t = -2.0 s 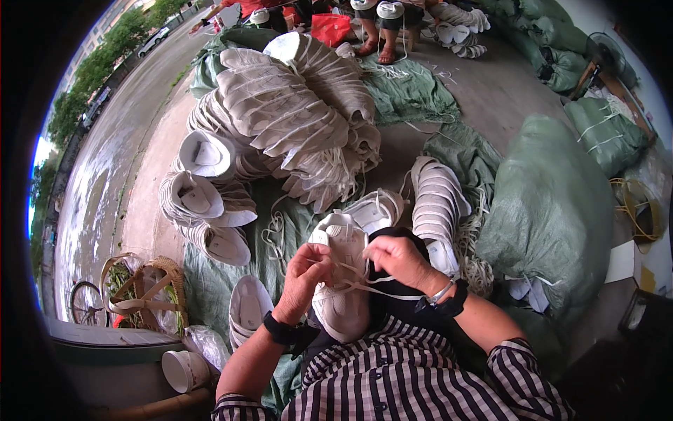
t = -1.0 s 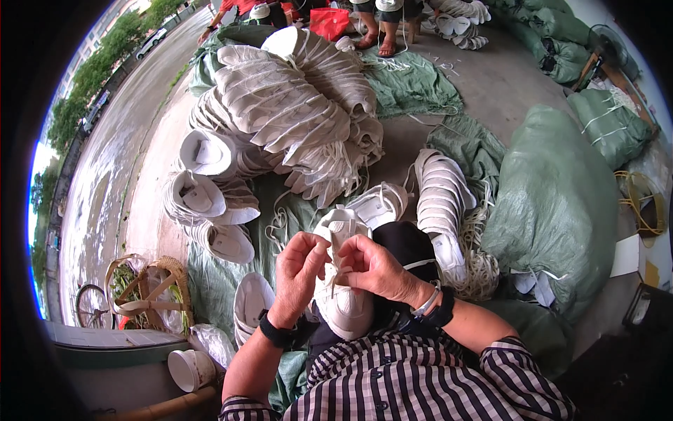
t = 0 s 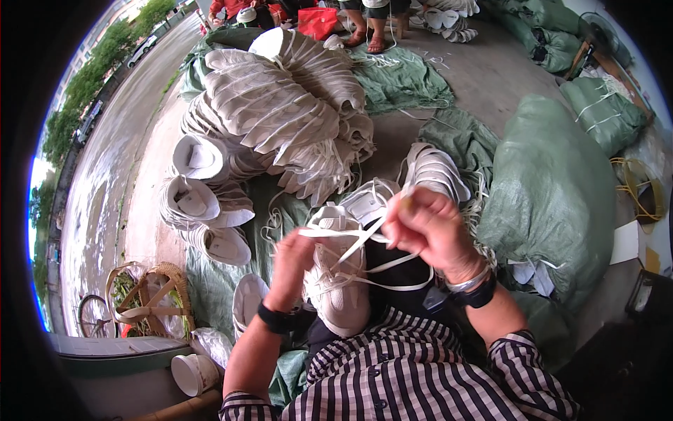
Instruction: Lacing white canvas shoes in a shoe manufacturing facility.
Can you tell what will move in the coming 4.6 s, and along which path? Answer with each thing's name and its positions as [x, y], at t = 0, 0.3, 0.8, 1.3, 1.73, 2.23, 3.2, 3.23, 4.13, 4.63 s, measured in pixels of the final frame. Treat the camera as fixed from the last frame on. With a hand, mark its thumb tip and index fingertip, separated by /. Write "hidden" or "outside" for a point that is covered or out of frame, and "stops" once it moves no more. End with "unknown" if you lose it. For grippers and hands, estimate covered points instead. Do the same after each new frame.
white shoelace: [351, 250] [334, 273] [347, 273] [346, 273] [346, 272] [344, 268] [340, 273] stops
left hand: [308, 236]/[317, 242] [179, 266]/[181, 266] [326, 279]/[332, 280] [337, 277]/[334, 268] [334, 279]/[334, 284] [323, 270]/[312, 283] [295, 258]/[295, 260] [290, 253]/[292, 255] [201, 298]/[212, 305] [189, 296]/[192, 295]
right hand: [409, 201]/[396, 217] [549, 184]/[545, 185] [381, 277]/[382, 279] [386, 276]/[385, 277] [370, 258]/[374, 259] [385, 246]/[387, 244] [369, 283]/[369, 286] [368, 283]/[370, 285] [463, 249]/[460, 250] [379, 265]/[380, 264]

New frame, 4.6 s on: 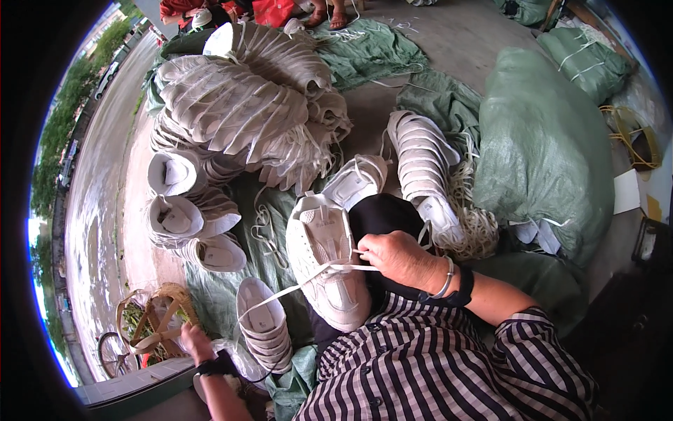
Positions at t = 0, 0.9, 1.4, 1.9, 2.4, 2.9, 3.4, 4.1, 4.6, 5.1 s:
white shoelace: [331, 267] [326, 275] [323, 277] [325, 270] [325, 270] [327, 275] [330, 272] [323, 276] [317, 263] [333, 263]
left hand: [188, 323]/[191, 321] [299, 280]/[303, 285] [298, 279]/[304, 286] [303, 265]/[298, 276] [305, 269]/[296, 269] [313, 270]/[310, 263] [297, 231]/[306, 233] [323, 258]/[333, 231] [161, 297]/[161, 291] [324, 286]/[313, 273]
right hand: [364, 254]/[365, 252] [348, 254]/[356, 253] [345, 257]/[352, 257] [359, 254]/[356, 251] [350, 254]/[342, 248] [349, 255]/[347, 251] [330, 238]/[330, 243] [305, 239]/[310, 260] [523, 112]/[518, 118] [356, 228]/[357, 233]

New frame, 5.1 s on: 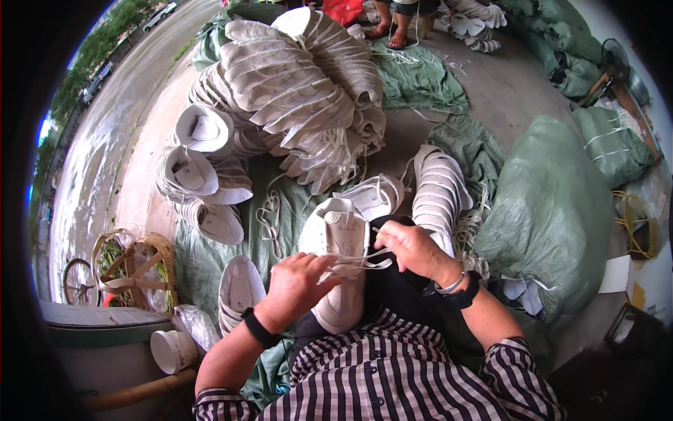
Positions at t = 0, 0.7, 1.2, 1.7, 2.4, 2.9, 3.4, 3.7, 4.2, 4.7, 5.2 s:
white shoelace: [352, 261] [349, 256] [350, 259] [345, 260] [338, 264] [340, 263] [342, 266] stops
left hand: [337, 279]/[332, 264] [322, 250]/[318, 245] [314, 259]/[306, 251] [282, 241]/[278, 241] [218, 265]/[219, 270] [240, 232]/[248, 243] [310, 248]/[314, 254] [315, 261]/[318, 272] [316, 253]/[319, 267] [317, 258]/[323, 236] [325, 251]/[327, 246]
right hand: [383, 238]/[381, 243] [416, 224]/[417, 224] [443, 216]/[437, 224] [384, 278]/[375, 274] [431, 266]/[427, 270] [389, 242]/[388, 242] [371, 254]/[373, 254] [366, 262]/[370, 258] [375, 260]/[374, 257] [330, 230]/[324, 226] [370, 257]/[367, 246]

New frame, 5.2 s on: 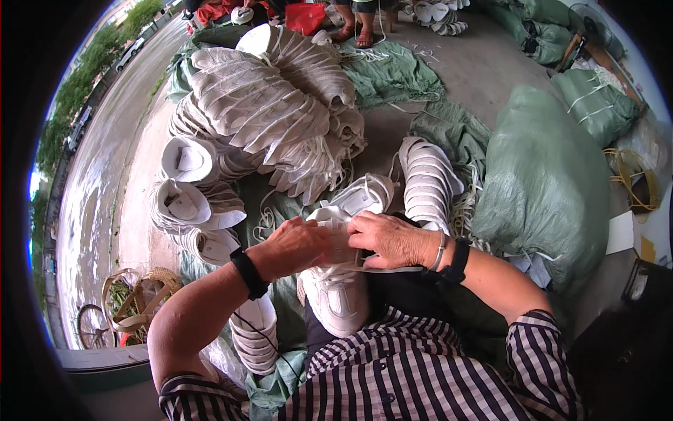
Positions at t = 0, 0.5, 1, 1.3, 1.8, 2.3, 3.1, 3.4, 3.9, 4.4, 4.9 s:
white shoelace: [340, 273] [343, 273] [338, 276] [342, 271] [341, 268] [356, 261] [364, 263] [360, 264] [346, 267] [344, 269] [337, 272]
left hand: [320, 259]/[322, 253] [322, 264]/[323, 258] [330, 257]/[335, 249] [334, 225]/[337, 226] [334, 237]/[335, 238] [327, 249]/[327, 247] [337, 261]/[345, 252] [341, 257]/[341, 251] [396, 306]/[405, 289] [320, 253]/[318, 247] [324, 259]/[322, 255]
right hand: [365, 257]/[360, 247] [364, 259]/[354, 248] [360, 254]/[359, 251] [362, 255]/[359, 251] [362, 252]/[363, 249] [373, 202]/[373, 209] [367, 225]/[363, 221] [350, 227]/[350, 227] [340, 238]/[341, 238] [351, 250]/[348, 248] [349, 252]/[349, 251]

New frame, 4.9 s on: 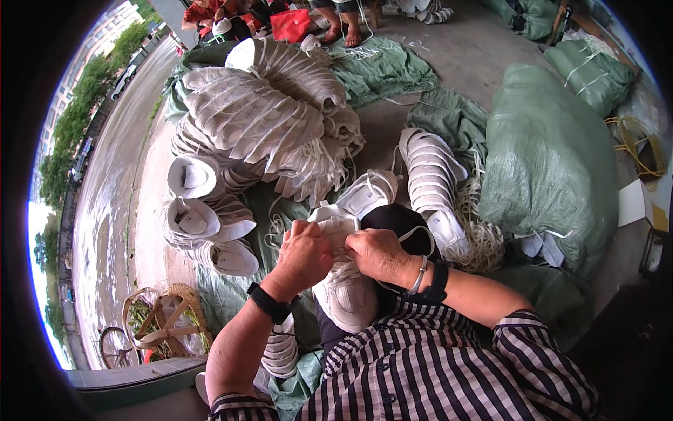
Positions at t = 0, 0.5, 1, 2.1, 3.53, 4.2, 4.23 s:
white shoelace: [343, 270] [345, 267] [339, 264] [350, 257] [341, 261] stops
left hand: [328, 259]/[327, 255] [331, 255]/[326, 257] [284, 269]/[303, 273] [341, 277]/[336, 267] [285, 244]/[289, 243] [230, 255]/[234, 248] [229, 256]/[234, 250]
right hand: [353, 250]/[352, 249] [364, 262]/[372, 255] [367, 258]/[367, 270] [389, 230]/[386, 228] [363, 252]/[362, 253] [368, 240]/[366, 245] [372, 236]/[369, 239]

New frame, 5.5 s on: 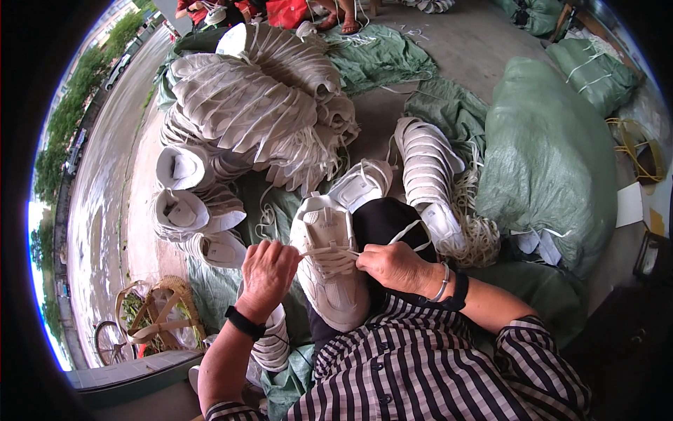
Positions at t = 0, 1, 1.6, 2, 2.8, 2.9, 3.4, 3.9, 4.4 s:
white shoelace: [332, 256] [332, 257] [336, 257] [334, 258] [333, 264] [333, 265] [361, 242] [346, 197] [339, 247]
left hand: [295, 258]/[292, 257] [272, 258]/[260, 238] [306, 258]/[312, 266] [304, 253]/[312, 266] [303, 267]/[302, 253] [306, 264]/[304, 253] [349, 255]/[347, 246] [361, 250]/[352, 245] [300, 258]/[305, 244]
right hand: [365, 267]/[366, 267] [364, 239]/[365, 237] [365, 244]/[363, 241] [365, 243]/[361, 240] [354, 244]/[354, 241] [353, 245]/[353, 241] [353, 183]/[355, 193] [418, 54]/[384, 50] [418, 156]/[415, 155]

